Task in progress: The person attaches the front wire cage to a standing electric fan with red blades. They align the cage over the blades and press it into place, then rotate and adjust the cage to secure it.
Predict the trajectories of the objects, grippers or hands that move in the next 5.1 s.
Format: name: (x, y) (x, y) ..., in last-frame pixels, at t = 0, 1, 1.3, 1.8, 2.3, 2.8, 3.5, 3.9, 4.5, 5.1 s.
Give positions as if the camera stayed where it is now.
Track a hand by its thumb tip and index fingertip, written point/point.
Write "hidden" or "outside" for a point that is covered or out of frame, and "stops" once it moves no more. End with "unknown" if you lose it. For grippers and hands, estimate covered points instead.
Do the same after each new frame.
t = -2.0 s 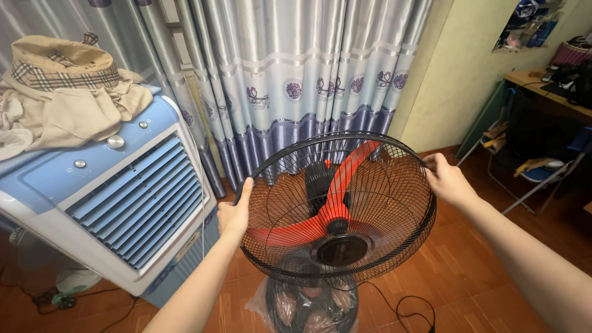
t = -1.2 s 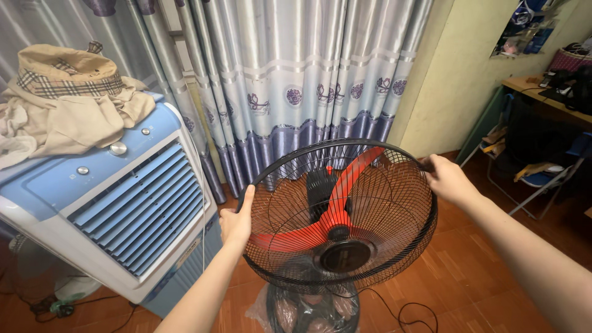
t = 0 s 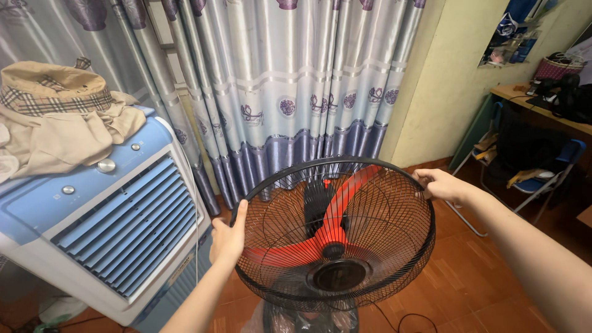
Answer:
black front wire fan cage: (336, 242) (340, 243) (339, 243) (338, 241) (338, 250) (336, 249) (333, 254) (329, 239) (329, 260) (346, 247)
left hand: (244, 205)/(221, 221) (248, 209)/(242, 223) (248, 208)/(245, 227) (247, 207)/(236, 235) (241, 225)/(231, 244) (234, 228)/(229, 250) (215, 250)/(226, 255) (214, 232)/(221, 232) (280, 196)/(273, 216) (231, 187)/(226, 213)
right hand: (422, 197)/(414, 189) (422, 195)/(417, 186) (424, 196)/(421, 186) (424, 195)/(420, 179) (421, 198)/(416, 172) (416, 187)/(412, 169) (394, 191)/(386, 176) (360, 166)/(338, 154) (336, 183)/(312, 174) (417, 142)/(425, 165)

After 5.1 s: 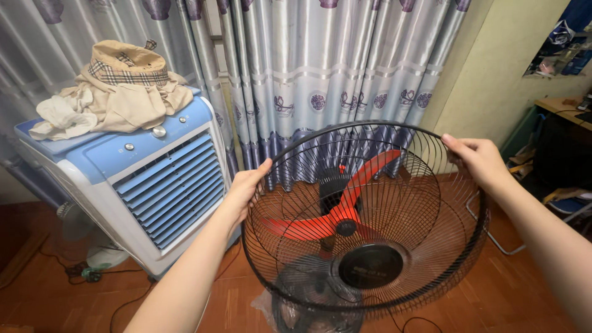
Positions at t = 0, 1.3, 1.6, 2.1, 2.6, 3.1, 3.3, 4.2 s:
black front wire fan cage: (366, 229) (366, 230) (353, 221) (349, 219) (351, 221) stops
left hand: (267, 162)/(260, 185) (274, 144)/(259, 167) (257, 159)/(251, 181) (260, 176)/(261, 168) (268, 180)/(268, 162) (276, 188)/(275, 173) (277, 190)/(268, 170) (277, 196)/(267, 176)
right hand: (448, 139)/(453, 163) (417, 109)/(428, 138) (394, 123)/(406, 144) (387, 144)/(403, 159) (407, 153)/(399, 152) (406, 157)/(402, 153) (409, 160)/(406, 155) (407, 169)/(405, 162)

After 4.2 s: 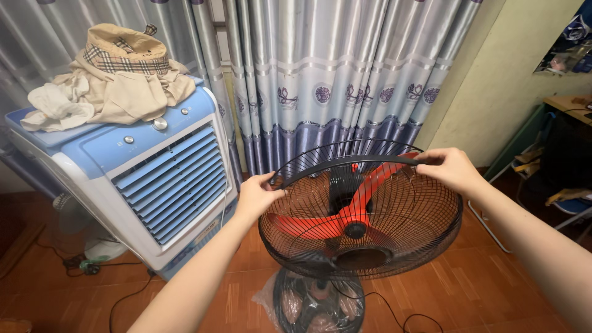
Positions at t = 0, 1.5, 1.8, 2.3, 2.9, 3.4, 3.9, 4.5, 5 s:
black front wire fan cage: (361, 227) (357, 237) (357, 245) (350, 240) (356, 237) (362, 231) (347, 238) (359, 240) (358, 241)
left hand: (283, 194)/(272, 173) (282, 207)/(264, 174) (286, 211)/(259, 176) (282, 202)/(267, 187) (284, 201)/(267, 191) (288, 203)/(267, 192) (279, 203)/(271, 196) (287, 212)/(269, 185) (286, 209)/(282, 200)
right hand: (420, 169)/(417, 162) (419, 193)/(418, 183) (420, 201)/(420, 192) (414, 198)/(413, 187) (417, 187)/(419, 148) (421, 181)/(420, 152) (410, 196)/(421, 146) (419, 196)/(419, 146) (422, 202)/(414, 184)

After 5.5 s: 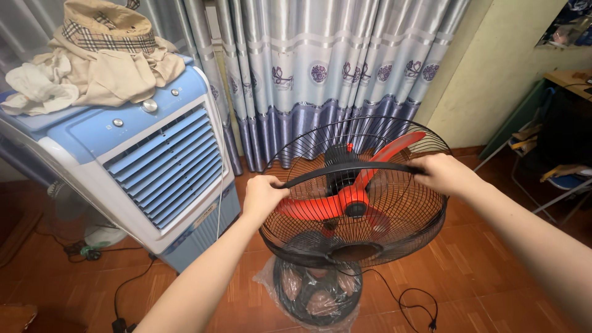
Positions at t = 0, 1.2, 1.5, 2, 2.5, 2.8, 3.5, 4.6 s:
black front wire fan cage: (353, 220) (343, 216) (344, 216) (352, 216) (347, 231) (349, 230) (361, 204) (359, 203)
left hand: (287, 192)/(282, 185) (269, 181)/(266, 169) (271, 181)/(264, 175) (275, 186)/(262, 177) (277, 200)/(263, 197) (279, 202)/(257, 192) (283, 164)/(271, 144) (279, 158)/(281, 143)
right hand: (417, 180)/(407, 165) (402, 176)/(393, 161) (406, 178)/(401, 162) (413, 176)/(410, 180) (405, 192)/(405, 196) (409, 194)/(410, 197) (424, 140)/(421, 142) (415, 135)/(410, 121)

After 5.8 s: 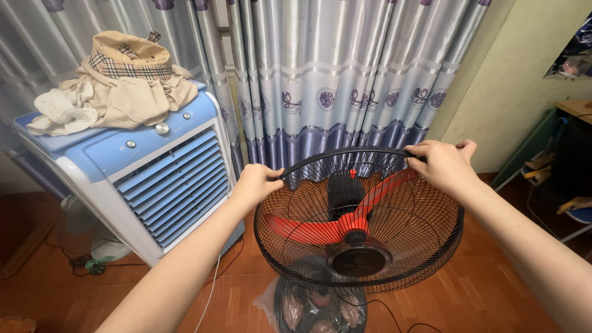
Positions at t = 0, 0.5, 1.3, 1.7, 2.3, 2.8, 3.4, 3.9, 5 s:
left hand: (280, 183)/(282, 171) (280, 185)/(282, 171) (279, 188)/(280, 174) (310, 201)/(293, 160) (337, 157)/(319, 159) (338, 157)/(319, 161) (337, 156)/(316, 158) (336, 159)/(312, 163) (356, 172)/(328, 148)
right hand: (410, 162)/(409, 153) (410, 163)/(410, 155) (413, 168)/(413, 157) (413, 168)/(413, 159) (415, 168)/(412, 159) (413, 168)/(408, 157) (412, 166)/(407, 156) (409, 164)/(403, 160) (405, 171)/(402, 163)

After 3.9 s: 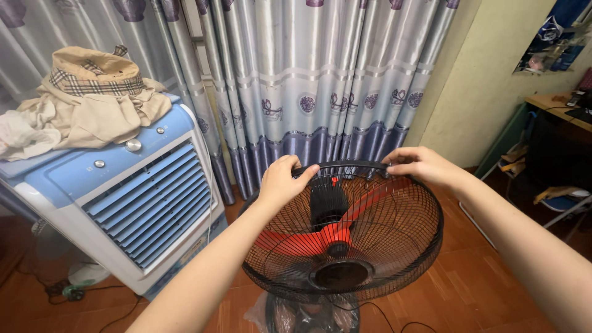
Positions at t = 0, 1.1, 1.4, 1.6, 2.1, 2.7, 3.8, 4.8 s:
left hand: (316, 168)/(293, 174) (336, 181)/(307, 158) (350, 169)/(340, 162) (353, 167)/(342, 162) (357, 167)/(344, 163) (357, 168)/(344, 164) (353, 166)/(340, 162) (348, 170)/(337, 165)
right hand: (388, 170)/(382, 165) (385, 176)/(382, 169) (383, 177)/(378, 170) (385, 178)/(380, 170) (394, 176)/(396, 163) (400, 178)/(400, 177) (420, 194)/(416, 182) (418, 200)/(412, 192)

